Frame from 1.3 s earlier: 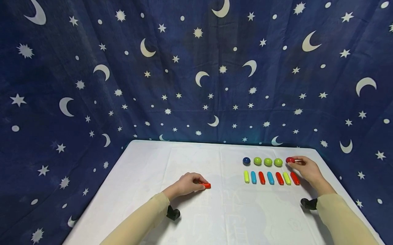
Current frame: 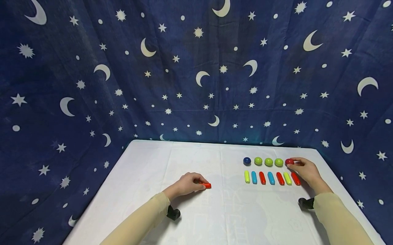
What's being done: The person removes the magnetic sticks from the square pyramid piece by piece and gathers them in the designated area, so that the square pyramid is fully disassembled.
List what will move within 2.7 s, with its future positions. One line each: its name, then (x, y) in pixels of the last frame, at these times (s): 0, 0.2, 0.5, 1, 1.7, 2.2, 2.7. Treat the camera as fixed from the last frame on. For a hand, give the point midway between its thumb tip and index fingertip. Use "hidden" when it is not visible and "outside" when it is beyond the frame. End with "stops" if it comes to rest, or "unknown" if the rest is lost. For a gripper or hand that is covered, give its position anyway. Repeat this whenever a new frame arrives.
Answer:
right hand: (294, 163) (294, 163) (294, 163) (294, 164) (300, 160) (295, 154) unknown

